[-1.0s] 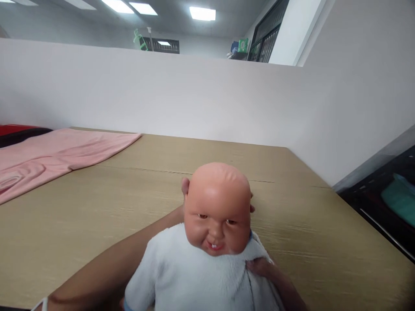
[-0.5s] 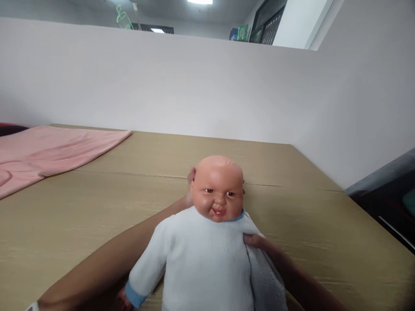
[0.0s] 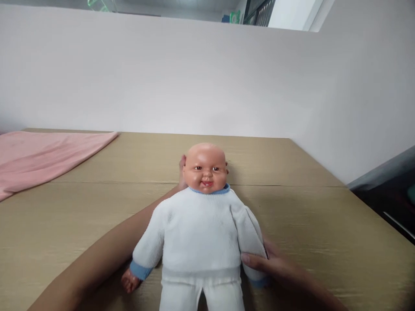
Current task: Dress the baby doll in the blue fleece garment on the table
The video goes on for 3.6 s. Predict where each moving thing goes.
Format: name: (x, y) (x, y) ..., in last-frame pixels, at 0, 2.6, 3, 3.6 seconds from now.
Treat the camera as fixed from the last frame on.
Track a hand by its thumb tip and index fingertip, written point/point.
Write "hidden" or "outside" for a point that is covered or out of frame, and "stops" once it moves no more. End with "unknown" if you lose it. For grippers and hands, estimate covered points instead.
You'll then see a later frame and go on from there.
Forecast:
baby doll in white outfit: (202, 238) (204, 215) stops
right hand: (242, 249)/(229, 226) (246, 234)/(248, 215) stops

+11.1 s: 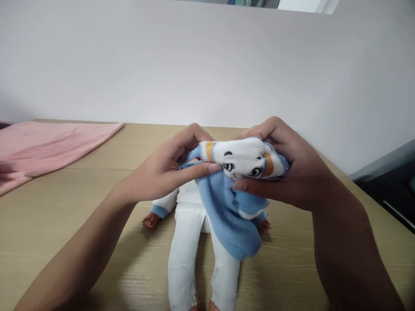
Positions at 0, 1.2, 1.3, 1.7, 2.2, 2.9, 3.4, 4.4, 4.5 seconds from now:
blue fleece baby pants: (235, 188) (223, 182) (223, 181) (220, 177) (231, 180) (232, 197) (221, 199) (213, 186) (214, 181)
left hand: (216, 170)/(211, 157) (208, 150)/(198, 145) (209, 148)/(196, 145) (204, 142)/(188, 138) (216, 178)/(215, 164) (212, 204)/(216, 191) (201, 204)/(216, 188) (178, 186)/(178, 186) (184, 170)/(176, 181)
right hand: (235, 193)/(250, 153) (256, 163)/(274, 154) (257, 160)/(286, 152) (263, 152)/(272, 151) (256, 144)/(262, 138) (236, 179)/(217, 154) (232, 193)/(212, 158) (230, 179)/(211, 159) (235, 199)/(208, 170)

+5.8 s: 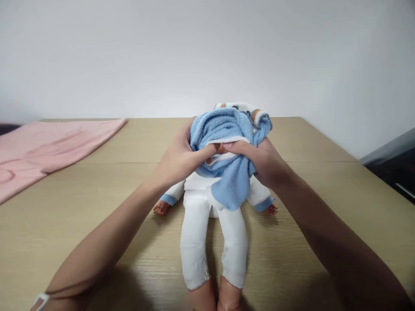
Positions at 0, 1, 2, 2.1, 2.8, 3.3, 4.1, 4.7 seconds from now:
blue fleece baby pants: (230, 147) outside (214, 310) (213, 310) outside (213, 297) (213, 291) (209, 274)
left hand: (222, 145)/(214, 132) (196, 298)/(187, 280) (191, 307)/(198, 296) (190, 310)/(202, 282) outside/(200, 267) (182, 302)/(182, 286) (185, 288)/(180, 265) (179, 266)/(178, 247)
right hand: (222, 142)/(217, 129) outside/(197, 300) unknown

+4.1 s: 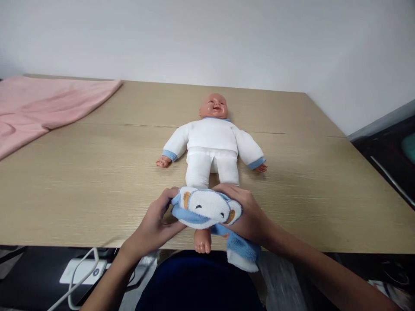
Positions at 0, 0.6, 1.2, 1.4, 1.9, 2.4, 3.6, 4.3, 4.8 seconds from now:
blue fleece baby pants: (211, 214) (208, 206) (214, 204) (219, 206) (228, 205) (227, 203) (226, 203) (228, 185) (227, 186)
left hand: (188, 215)/(186, 198) (184, 202)/(182, 190) (182, 193)/(185, 176) (202, 176)/(202, 159) (228, 193)/(228, 186) (230, 185)/(235, 179) (205, 197)/(233, 189) (230, 166)/(237, 174) (209, 188)/(223, 178)
right hand: (215, 210)/(210, 199) (205, 211)/(195, 190) (221, 206)/(215, 189) (227, 205)/(216, 183) (240, 182)/(247, 188) (252, 189)/(245, 182) (264, 200)/(251, 192) (258, 202)/(231, 178) (251, 183)/(239, 181)

